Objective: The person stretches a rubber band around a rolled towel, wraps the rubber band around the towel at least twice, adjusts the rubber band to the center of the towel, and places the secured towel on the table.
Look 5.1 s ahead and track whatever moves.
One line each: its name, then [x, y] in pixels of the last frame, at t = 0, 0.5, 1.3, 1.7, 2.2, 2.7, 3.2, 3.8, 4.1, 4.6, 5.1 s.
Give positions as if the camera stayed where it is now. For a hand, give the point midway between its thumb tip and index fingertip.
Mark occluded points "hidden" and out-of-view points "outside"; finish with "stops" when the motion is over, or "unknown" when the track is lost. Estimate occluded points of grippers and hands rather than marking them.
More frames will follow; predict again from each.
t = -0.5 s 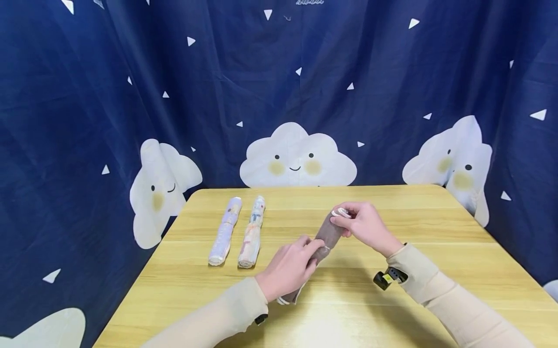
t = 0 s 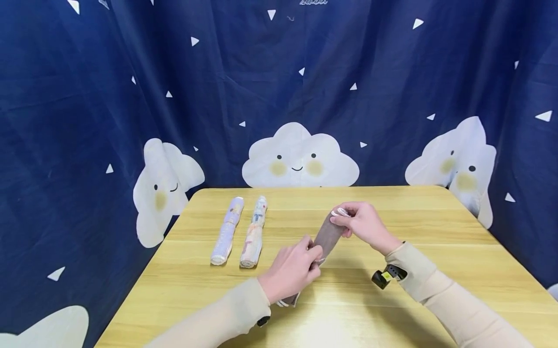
left hand: [313, 265] [313, 265] [317, 253] [324, 251] [317, 255] [317, 250] [318, 261] [309, 262] [305, 257] [316, 260] [322, 254]
right hand: [330, 218] [336, 215] [333, 208] [334, 208] [330, 211] [334, 208] [331, 212] [339, 210] [333, 206] stops

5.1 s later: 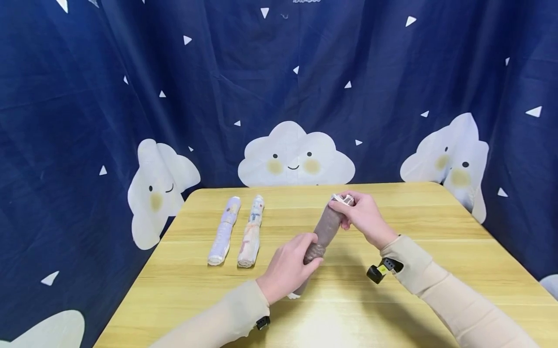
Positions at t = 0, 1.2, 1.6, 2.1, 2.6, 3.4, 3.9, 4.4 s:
brown rolled towel: [316, 247] [314, 245] [313, 250] [312, 249] [309, 247] [298, 237] [292, 230] [288, 230]
thin rubber band: [316, 250] [314, 247] [313, 254] [310, 258] [307, 250] [297, 236] [292, 227] [289, 227]
left hand: [319, 252] [314, 249] [312, 258] [306, 264] [307, 250] [298, 237] [292, 228] [288, 226]

